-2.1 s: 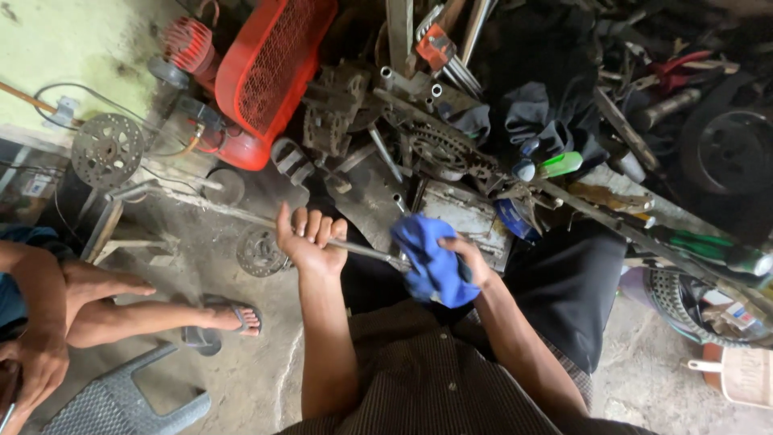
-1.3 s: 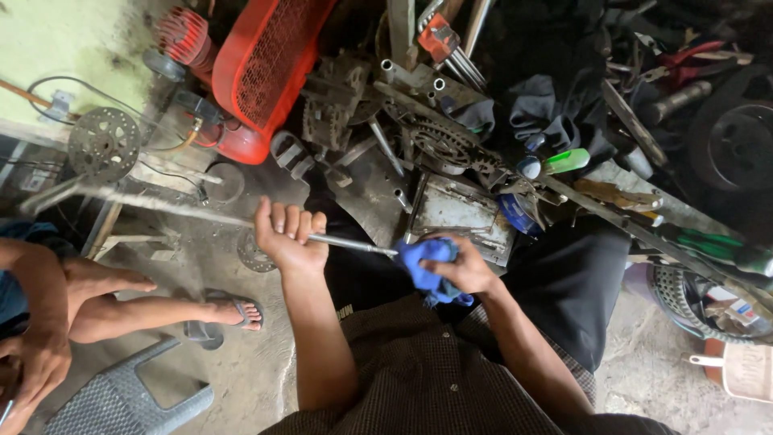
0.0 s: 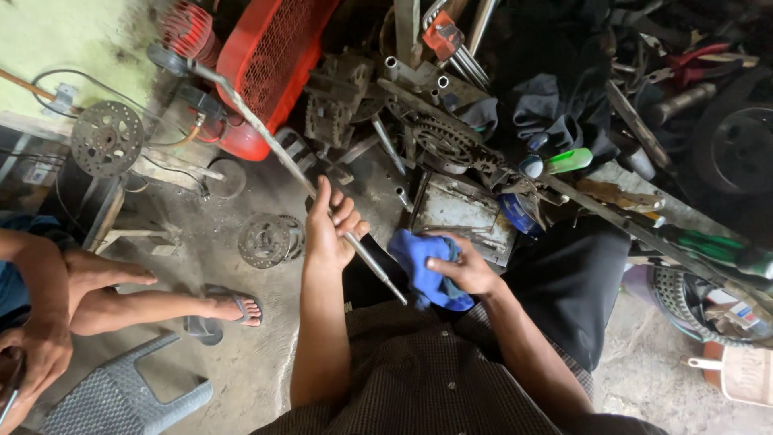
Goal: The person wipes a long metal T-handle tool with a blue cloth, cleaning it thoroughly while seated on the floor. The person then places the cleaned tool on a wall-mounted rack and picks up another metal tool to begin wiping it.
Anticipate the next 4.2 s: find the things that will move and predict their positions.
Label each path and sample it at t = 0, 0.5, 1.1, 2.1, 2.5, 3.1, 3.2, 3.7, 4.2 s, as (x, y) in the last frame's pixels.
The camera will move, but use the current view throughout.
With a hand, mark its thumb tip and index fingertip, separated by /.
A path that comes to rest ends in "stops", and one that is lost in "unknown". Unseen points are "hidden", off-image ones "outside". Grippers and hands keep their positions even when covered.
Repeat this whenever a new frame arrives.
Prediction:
long metal T-handle tool: (316, 196) (301, 154) (314, 151) (416, 144) (406, 146) (365, 159) (371, 153) (377, 179) (369, 192)
blue cloth: (429, 268) (392, 287) (387, 277) (380, 250) (377, 235) (361, 257) (363, 245) (361, 185) (361, 185)
left hand: (319, 179)/(330, 209) (301, 205)/(334, 204) (330, 236)/(348, 218) (376, 292)/(381, 296) (375, 289)/(369, 286) (364, 288)/(359, 287) (366, 293)/(365, 291) (375, 315)/(373, 314) (367, 294)/(362, 291)
right hand: (428, 272)/(420, 243) (377, 297)/(372, 258) (373, 285)/(365, 254) (377, 251)/(371, 230) (368, 229)/(373, 203) (352, 256)/(354, 231) (353, 245)/(358, 219) (352, 173)/(355, 144) (344, 176)/(368, 151)

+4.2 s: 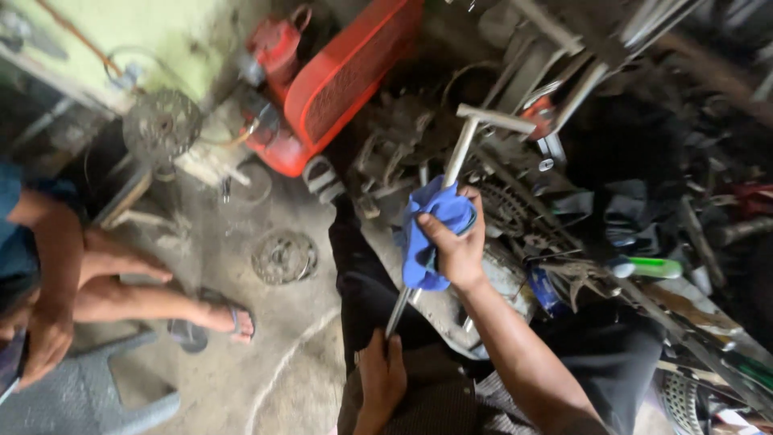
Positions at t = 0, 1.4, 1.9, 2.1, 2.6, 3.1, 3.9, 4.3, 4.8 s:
long metal T-handle tool: (429, 236) (462, 248) (475, 264) (490, 274) (427, 260) (411, 238) (441, 246) (475, 250) (435, 227)
blue cloth: (435, 232) (490, 195) (490, 206) (507, 218) (468, 209) (424, 265) (454, 258) (504, 195) (449, 249)
right hand: (422, 219)/(449, 200) (489, 171)/(522, 152) (515, 178)/(479, 167) (524, 196)/(492, 183) (466, 194)/(462, 185) (417, 249)/(416, 240) (452, 251)/(433, 227) (531, 168)/(500, 165) (438, 242)/(435, 231)

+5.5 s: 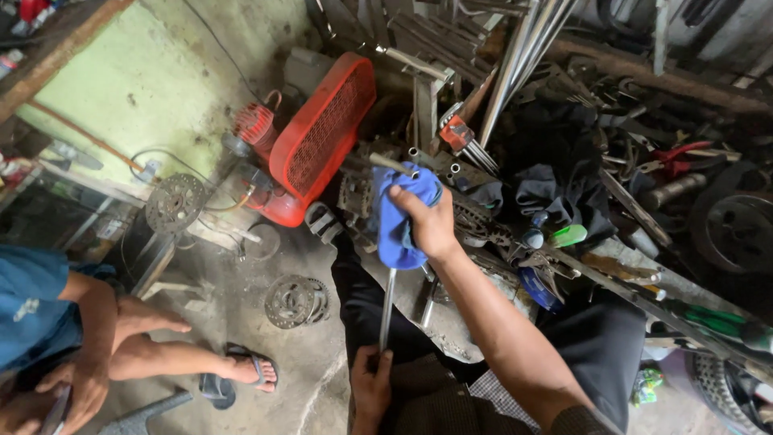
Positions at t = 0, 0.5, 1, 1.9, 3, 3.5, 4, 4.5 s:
long metal T-handle tool: (393, 272) (377, 265) (412, 287) (392, 296) (372, 315) (338, 327) (331, 310) (320, 307)
blue cloth: (405, 217) (373, 289) (411, 235) (394, 242) (365, 313) (431, 370) (440, 369) (435, 356)
left hand: (388, 352)/(383, 351) (374, 355)/(370, 355) (395, 371)/(389, 371) (378, 378)/(371, 369) (310, 273)/(320, 268) (223, 281)/(245, 279) (245, 292)/(286, 265) (263, 295)/(300, 294)
right hand: (396, 191)/(396, 185) (363, 271)/(364, 268) (409, 208)/(404, 198) (390, 210)/(390, 204) (364, 328)/(358, 308) (416, 382)/(411, 370) (427, 375)/(426, 368) (427, 364)/(425, 346)

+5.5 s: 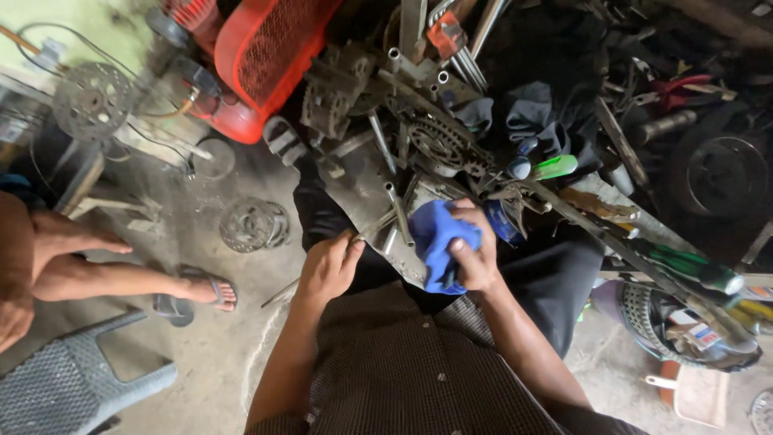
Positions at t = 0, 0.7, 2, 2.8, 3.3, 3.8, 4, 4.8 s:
long metal T-handle tool: (332, 255) (338, 259) (315, 265) (309, 266) (370, 255) (366, 250) (363, 249) (333, 244)
blue cloth: (442, 244) (431, 256) (440, 236) (448, 243) (453, 227) (426, 226) (435, 213) (456, 257)
left hand: (360, 241)/(355, 238) (369, 253)/(364, 253) (382, 259)/(371, 260) (392, 267)/(387, 262) (392, 243)/(396, 245) (384, 227)/(386, 225) (384, 228)/(386, 229) (367, 222)/(361, 219)
right hand: (453, 240)/(450, 214) (427, 251)/(430, 236) (438, 259)/(429, 233) (445, 260)/(440, 232) (465, 213)/(460, 196) (445, 201)/(434, 193) (459, 189)/(438, 183) (473, 219)/(452, 226)

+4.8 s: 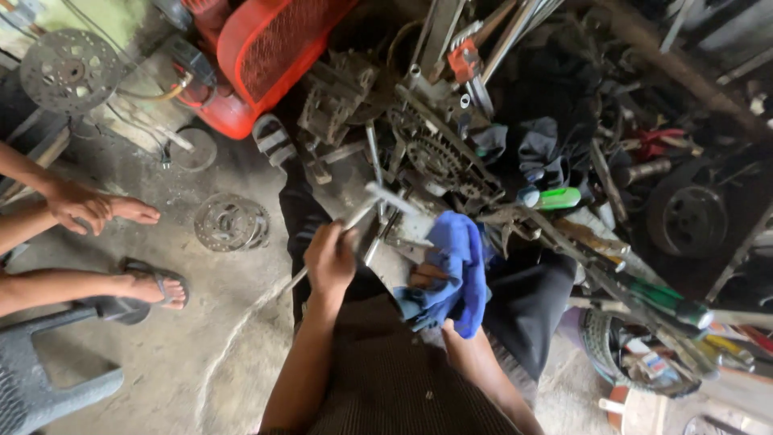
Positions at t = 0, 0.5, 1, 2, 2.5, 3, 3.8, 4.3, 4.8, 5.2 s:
long metal T-handle tool: (320, 251) (320, 258) (344, 279) (346, 280) (348, 292) (351, 289) (340, 310) (342, 306) (357, 314) (358, 280)
blue cloth: (449, 273) (435, 289) (420, 249) (432, 253) (435, 254) (436, 242) (433, 264) (425, 268) (446, 255) (444, 260)
left hand: (357, 231)/(351, 227) (347, 240)/(342, 233) (370, 261)/(369, 261) (368, 263)/(367, 286) (376, 273)/(371, 285) (376, 269)/(381, 272) (368, 284)/(361, 307) (368, 281)/(369, 299) (394, 301)/(383, 321) (380, 282)/(376, 277)
right hand: (466, 237)/(448, 243) (456, 255)/(426, 243) (422, 242)/(425, 229) (428, 242)/(439, 225) (426, 249)/(442, 231) (416, 247)/(440, 230) (434, 257)/(441, 230) (430, 275)/(427, 240) (449, 246)/(436, 226) (459, 238)/(438, 235)

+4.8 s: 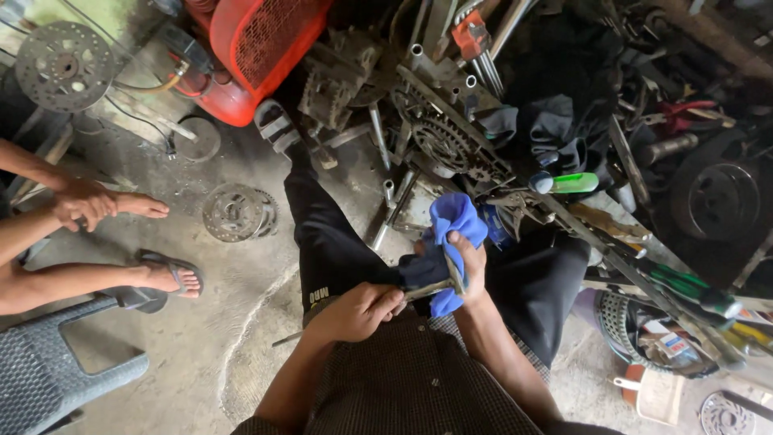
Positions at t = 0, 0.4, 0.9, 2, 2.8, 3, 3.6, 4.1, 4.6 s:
long metal T-handle tool: (362, 311) (363, 277) (362, 290) (345, 289) (339, 285) (342, 286) (345, 287) (331, 277) (313, 259)
blue cloth: (452, 248) (450, 253) (432, 249) (497, 242) (435, 280) (422, 271) (422, 266) (421, 280) (450, 281)
left hand: (399, 297)/(389, 316) (384, 279)/(380, 273) (375, 273)/(378, 275) (364, 266)/(368, 276) (376, 269)/(369, 260) (374, 268)/(372, 274) (381, 286)/(379, 278) (373, 281)/(366, 269) (349, 259)/(349, 255)
right hand: (454, 240)/(441, 217) (465, 230)/(443, 227) (456, 229)/(424, 229) (483, 260)/(527, 241) (434, 264)/(418, 244) (430, 264)/(418, 239) (420, 255)/(431, 238) (413, 253)/(407, 244) (455, 264)/(435, 264)

